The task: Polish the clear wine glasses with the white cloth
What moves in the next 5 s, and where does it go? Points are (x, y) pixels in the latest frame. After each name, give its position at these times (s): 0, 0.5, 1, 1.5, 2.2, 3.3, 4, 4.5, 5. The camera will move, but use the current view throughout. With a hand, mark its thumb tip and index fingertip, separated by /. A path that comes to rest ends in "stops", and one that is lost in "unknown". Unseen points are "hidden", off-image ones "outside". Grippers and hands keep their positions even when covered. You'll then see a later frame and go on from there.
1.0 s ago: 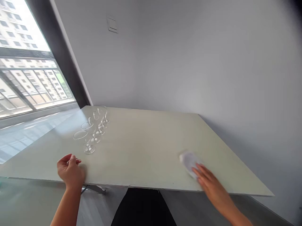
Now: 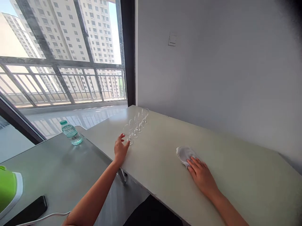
white cloth: (186, 156) (171, 161) (180, 156) (190, 151) (195, 171) hidden hidden (193, 163) (193, 161)
clear wine glass: (128, 135) (132, 134) (178, 137) (184, 150) hidden hidden hidden (188, 148) (185, 157)
left hand: (129, 140)/(124, 134) (138, 137)/(134, 133) (178, 143)/(177, 133) (183, 149)/(185, 142) (199, 154)/(209, 155) unknown
right hand: (190, 167)/(188, 161) (176, 163)/(172, 163) unknown

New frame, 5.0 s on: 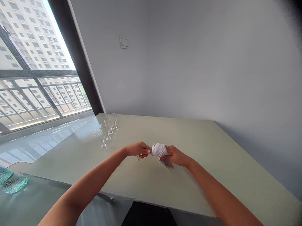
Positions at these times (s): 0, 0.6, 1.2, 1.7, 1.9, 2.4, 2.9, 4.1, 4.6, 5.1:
white cloth: (160, 151) (162, 153) (155, 140) (154, 133) (149, 135) (146, 153) (143, 145) (142, 163) stops
clear wine glass: (153, 151) (155, 148) (150, 141) (147, 138) (145, 136) (140, 138) (132, 138) (139, 136) (196, 127) (202, 125)
left hand: (151, 152)/(150, 157) (153, 149)/(150, 153) (150, 148)/(149, 151) (147, 143)/(147, 135) (144, 141)/(144, 133) (145, 137)/(147, 134) (139, 135)/(142, 140) unknown
right hand: (161, 159)/(161, 159) (163, 156)/(162, 159) (154, 148)/(150, 144) (158, 127)/(154, 129) (153, 134)/(148, 134) (147, 143)/(145, 146) (143, 154)/(138, 151) (143, 140)/(143, 140) (194, 129)/(193, 129) (200, 128)/(204, 127)

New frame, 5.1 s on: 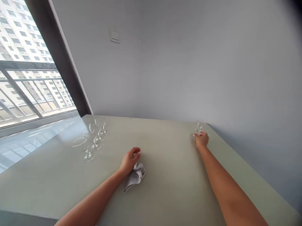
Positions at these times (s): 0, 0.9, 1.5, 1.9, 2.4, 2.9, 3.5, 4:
white cloth: (135, 177) (143, 161) (148, 160) (151, 152) (150, 158) (146, 165) (146, 175) (146, 171)
clear wine glass: (84, 149) (84, 149) (82, 149) (132, 144) (144, 144) (141, 154) (136, 163) (139, 159)
left hand: (139, 154)/(140, 151) (90, 150)/(83, 151) (91, 148)/(85, 148) (131, 151)/(130, 147) (139, 150)/(141, 145) (138, 154)/(143, 148) (136, 169)/(134, 171) (138, 160)/(135, 162)
right hand: (196, 133)/(199, 132) (147, 155)/(146, 156) (152, 149)/(151, 152) (160, 144)/(159, 145) (154, 150)/(150, 143) (145, 164)/(141, 158) (145, 173)/(141, 167) (145, 167)/(143, 163)

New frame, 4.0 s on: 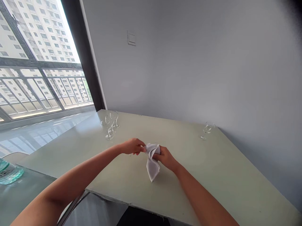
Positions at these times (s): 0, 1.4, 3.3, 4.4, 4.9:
white cloth: (152, 160) (155, 144) hidden (154, 153) (145, 160)
clear wine glass: (147, 149) (146, 142) (152, 139) (150, 137) (140, 132)
left hand: (146, 150)/(143, 152) (145, 144)/(144, 145) (156, 138)/(155, 134) (158, 142)/(151, 130) (146, 131)/(138, 124)
right hand: (151, 156)/(150, 153) (154, 152)/(151, 142) unknown

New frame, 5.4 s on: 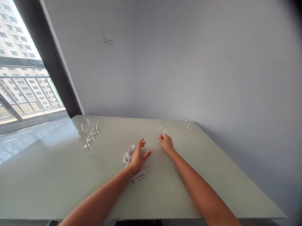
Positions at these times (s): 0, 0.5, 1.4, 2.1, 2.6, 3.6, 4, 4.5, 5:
white cloth: (133, 164) (133, 164) (128, 166) (141, 153) (149, 150) (145, 157) (146, 158) (144, 159) (143, 153)
clear wine glass: (162, 133) (179, 126) stops
clear wine glass: (85, 138) (85, 138) (85, 138) (89, 137) (140, 143) (142, 147) (141, 149) (140, 150) (135, 156)
left hand: (151, 150)/(144, 139) (147, 150)/(146, 144) (96, 140)/(90, 139) (99, 139)/(93, 138) (139, 146)/(138, 138) (142, 150)/(143, 143) (140, 154)/(140, 150) (137, 154)/(137, 150) (132, 157)/(133, 162)
right hand: (159, 137)/(158, 139) (174, 129)/(175, 129) (129, 180)/(127, 165) (150, 147)/(149, 147) (160, 141)/(157, 140) (150, 149)/(146, 152) (149, 150)/(146, 153) (148, 151)/(145, 153) unknown

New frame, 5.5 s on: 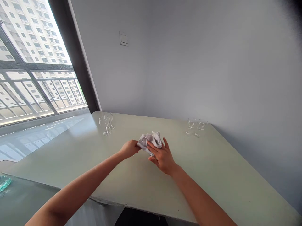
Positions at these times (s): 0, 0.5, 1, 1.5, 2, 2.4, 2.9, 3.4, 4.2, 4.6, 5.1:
white cloth: (151, 143) (160, 144) (156, 143) (151, 154) (141, 149) (151, 150) (148, 164) (148, 165) (148, 165) (148, 165) (146, 168)
clear wine glass: (142, 144) (155, 148) (163, 137) (147, 140) (142, 137) (140, 136) (141, 137) (150, 142) (182, 127) stops
left hand: (141, 148)/(138, 151) (151, 151)/(152, 148) (153, 146)/(157, 139) (153, 145)/(152, 137) (145, 138)/(145, 136) (148, 138)/(145, 136) (149, 141)/(142, 134) (153, 147)/(148, 137) (156, 156)/(156, 144) (149, 143)/(148, 138) (114, 129)/(104, 129)
right hand: (150, 157)/(147, 146) (167, 138)/(163, 141) (160, 144)/(157, 142) (155, 147)/(151, 148) (150, 157)/(144, 154) (157, 145)/(152, 147) (151, 151)/(149, 158) (151, 148)/(150, 150) (179, 131)/(179, 133) (176, 134)/(176, 133) (157, 156)/(162, 159)

